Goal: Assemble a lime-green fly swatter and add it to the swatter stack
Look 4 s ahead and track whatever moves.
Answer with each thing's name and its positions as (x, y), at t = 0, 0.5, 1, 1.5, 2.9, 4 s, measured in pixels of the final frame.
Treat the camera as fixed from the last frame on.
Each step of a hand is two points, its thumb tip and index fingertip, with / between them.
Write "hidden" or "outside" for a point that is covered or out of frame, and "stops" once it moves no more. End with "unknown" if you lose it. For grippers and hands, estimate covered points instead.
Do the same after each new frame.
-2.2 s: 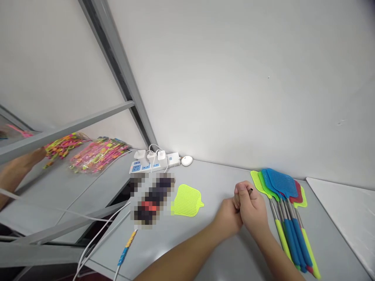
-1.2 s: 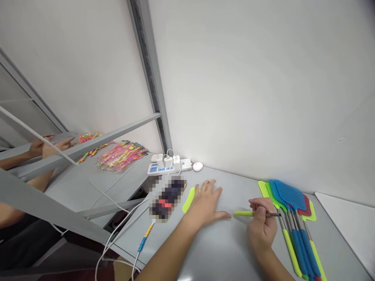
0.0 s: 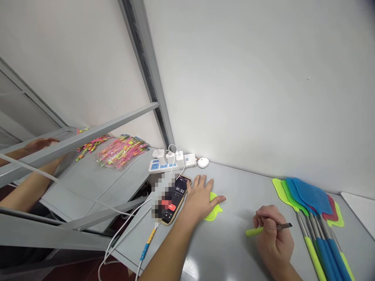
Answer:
lime-green mesh swatter head: (212, 208) (218, 206) (208, 215) (208, 215) (215, 225) (234, 248)
telescopic metal handle with lime-green grip: (268, 229) (263, 226) (246, 211) (234, 209) (253, 241) (277, 266)
left hand: (224, 196)/(214, 183) (230, 203)/(220, 189) (228, 196)/(233, 194) (221, 186)/(223, 192) (224, 226)/(224, 211) (223, 222)/(223, 213)
right hand: (266, 220)/(258, 215) (255, 216)/(249, 211) (238, 210)/(235, 209) (232, 212)/(232, 219) (258, 248)/(247, 234) (283, 275)/(267, 255)

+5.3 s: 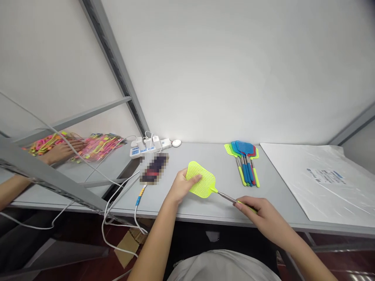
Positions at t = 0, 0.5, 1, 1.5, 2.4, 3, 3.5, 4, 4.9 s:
lime-green mesh swatter head: (201, 180) (197, 182) (197, 192) (190, 192) (193, 203) (163, 187) (128, 195) (138, 163) (138, 126)
telescopic metal handle with lime-green grip: (240, 205) (244, 221) (248, 242) (239, 225) (258, 226) (251, 220) (242, 218) (240, 195) (228, 167)
left hand: (202, 174)/(201, 172) (207, 204)/(214, 195) (213, 205)/(227, 211) (215, 207)/(223, 207) (221, 212)/(227, 211) (193, 199)/(200, 199) (189, 203)/(198, 207) (220, 184)/(230, 188) (222, 156)/(225, 168)
right hand: (238, 205)/(238, 214) (247, 227)/(240, 215) (246, 241)/(237, 244) (240, 230)/(239, 238) (226, 217)/(230, 220) (246, 221)/(254, 227) (260, 222)/(271, 230) (253, 200)/(261, 204) (265, 182)/(273, 188)

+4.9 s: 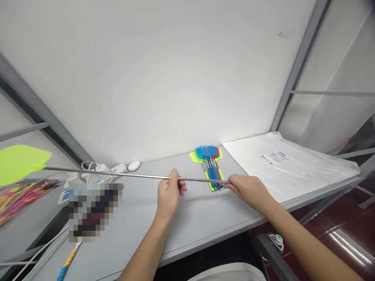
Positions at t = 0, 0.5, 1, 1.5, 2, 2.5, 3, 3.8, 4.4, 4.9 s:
lime-green mesh swatter head: (18, 163) outside outside (16, 239) (35, 254) (108, 226) (153, 210) (203, 149) (205, 151) (204, 152)
telescopic metal handle with lime-green grip: (187, 180) (185, 184) (186, 204) (187, 206) (191, 204) (199, 209) (204, 213) (220, 173) (213, 172) (212, 173)
left hand: (176, 170)/(183, 183) (173, 177)/(179, 192) (205, 191)/(207, 210) (131, 205)/(138, 226) (84, 231)/(105, 237) (130, 219)/(150, 213) (172, 206)/(188, 202) (193, 209)/(197, 204) (198, 213)/(201, 211) (196, 214)/(201, 212)
right hand: (227, 184)/(237, 187) (233, 182)/(237, 183) (213, 204)/(222, 207) (224, 201)/(229, 201) (236, 196)/(239, 192) (220, 208)/(228, 209) (198, 216)/(204, 217) (222, 176)/(220, 170) (207, 172)/(214, 167) (201, 172)/(209, 162)

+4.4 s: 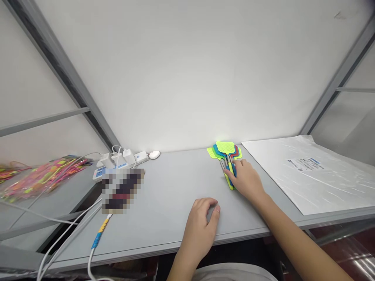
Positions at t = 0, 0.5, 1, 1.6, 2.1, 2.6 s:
lime-green mesh swatter head: (226, 147) (224, 148) (160, 195) (167, 169) (167, 172) (168, 166)
stack of multicolored fly swatters: (228, 164) (226, 165) (179, 191) (186, 168) (183, 170) (184, 165)
left hand: (218, 207)/(220, 206) (217, 207)/(220, 207) (209, 173)/(206, 164) (200, 168)/(193, 163) (198, 165)/(192, 162) (197, 164)/(191, 159)
right hand: (226, 168)/(234, 164) (219, 167)/(227, 158) unknown

